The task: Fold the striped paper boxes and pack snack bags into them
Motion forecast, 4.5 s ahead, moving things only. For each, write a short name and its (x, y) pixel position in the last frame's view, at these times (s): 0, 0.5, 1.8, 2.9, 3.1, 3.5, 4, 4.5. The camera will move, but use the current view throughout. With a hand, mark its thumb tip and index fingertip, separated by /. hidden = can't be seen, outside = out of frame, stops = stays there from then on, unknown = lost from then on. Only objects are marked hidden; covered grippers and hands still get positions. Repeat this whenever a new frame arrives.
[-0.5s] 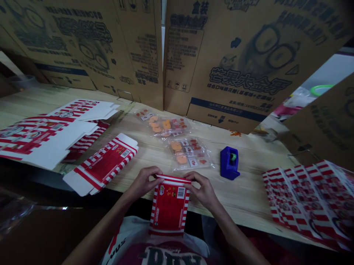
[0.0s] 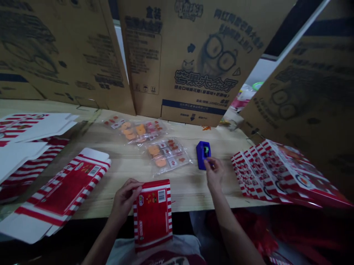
red and white striped paper box: (153, 215) (154, 216) (132, 228) (122, 228) (129, 199) (144, 203) (139, 200) (136, 192)
clear snack bag with orange snacks: (166, 156) (166, 156) (166, 156) (166, 156) (166, 156) (166, 156) (170, 155) (184, 190)
left hand: (141, 189)/(143, 187) (145, 187)/(146, 188) (156, 187)/(155, 188) (114, 188)/(111, 184) (93, 198)/(89, 200) (133, 225)/(136, 186) (139, 226)/(148, 184) (144, 208)/(146, 177)

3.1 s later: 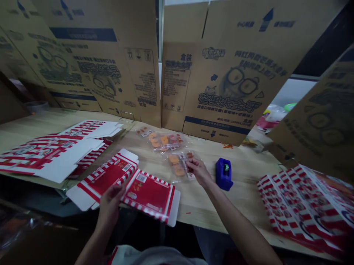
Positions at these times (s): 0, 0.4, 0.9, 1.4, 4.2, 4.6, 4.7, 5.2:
red and white striped paper box: (150, 196) (161, 205) (157, 201) (155, 193) (174, 186) (173, 202) (173, 214) (172, 216)
clear snack bag with orange snacks: (184, 165) (184, 165) (189, 165) (200, 203) hidden hidden hidden hidden
left hand: (126, 187)/(122, 188) (150, 223)/(156, 187) (155, 226)/(167, 189) (161, 211)/(165, 182) (170, 195)/(170, 186) (167, 196)/(167, 181) (167, 196)/(166, 184) (166, 192)/(167, 188)
right hand: (185, 162)/(186, 166) (172, 152)/(175, 154) (191, 151)/(188, 152) (197, 180)/(189, 176) unknown

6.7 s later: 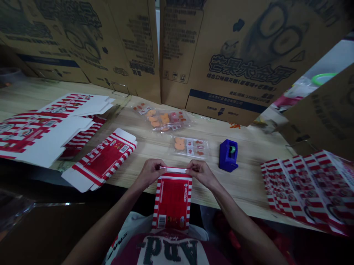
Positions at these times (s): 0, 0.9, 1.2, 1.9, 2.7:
left hand: (167, 169)/(167, 172) (168, 174)/(170, 174) (171, 175)/(171, 175) (168, 173)/(166, 173) (175, 174)/(174, 177)
right hand: (185, 171)/(189, 172) (187, 175)/(188, 175) (192, 179)/(191, 175) (234, 162)/(232, 163) (195, 172)/(198, 175)

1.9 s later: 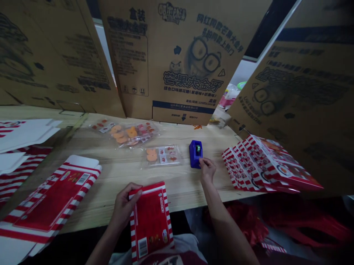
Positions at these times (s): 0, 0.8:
left hand: (141, 191)/(141, 191) (149, 190)/(149, 193)
right hand: (201, 159)/(200, 161) (168, 180)/(171, 182)

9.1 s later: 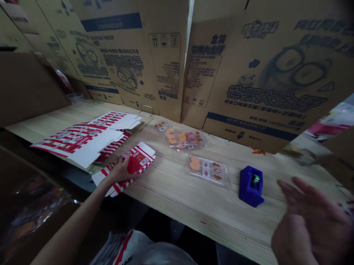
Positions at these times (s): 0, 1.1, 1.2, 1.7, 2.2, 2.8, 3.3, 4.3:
red and white striped paper box: (126, 168) (139, 162) (161, 172) (188, 178) (188, 190) (197, 185) (189, 203) (186, 213)
left hand: (138, 174)/(129, 153) (145, 174)/(138, 146) (161, 184)/(155, 154) (190, 189)/(183, 164) (182, 181)/(180, 176) (183, 188)/(182, 194) (184, 176)/(186, 179) (181, 183)/(181, 167)
right hand: (298, 215)/(316, 190) (173, 192)/(177, 176) (172, 186)/(178, 168) (195, 184)/(198, 170) (202, 182)/(198, 176) (208, 176)/(207, 171) (203, 191)/(199, 186) (205, 187)/(208, 178)

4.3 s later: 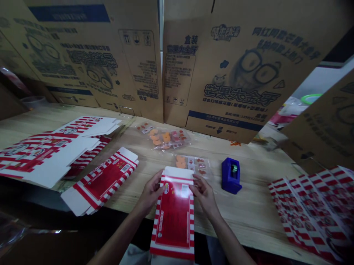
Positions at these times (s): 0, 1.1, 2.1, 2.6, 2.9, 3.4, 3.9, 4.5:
red and white striped paper box: (174, 215) (169, 228) (170, 229) (173, 223) (174, 224) (173, 213) (158, 221) (156, 220)
left hand: (168, 185)/(166, 169) (163, 189)/(162, 191) (164, 190)/(163, 195) (168, 192)/(167, 193) (170, 192)/(168, 188) (173, 178)/(170, 176) (184, 192)/(183, 190) (178, 196)/(178, 194)
right hand: (191, 185)/(193, 175) (185, 191)/(183, 195) (184, 195)/(185, 198) (237, 179)/(238, 182) (237, 177)/(233, 180) (235, 192)/(233, 194) (192, 196)/(195, 201) (180, 202)/(179, 202)

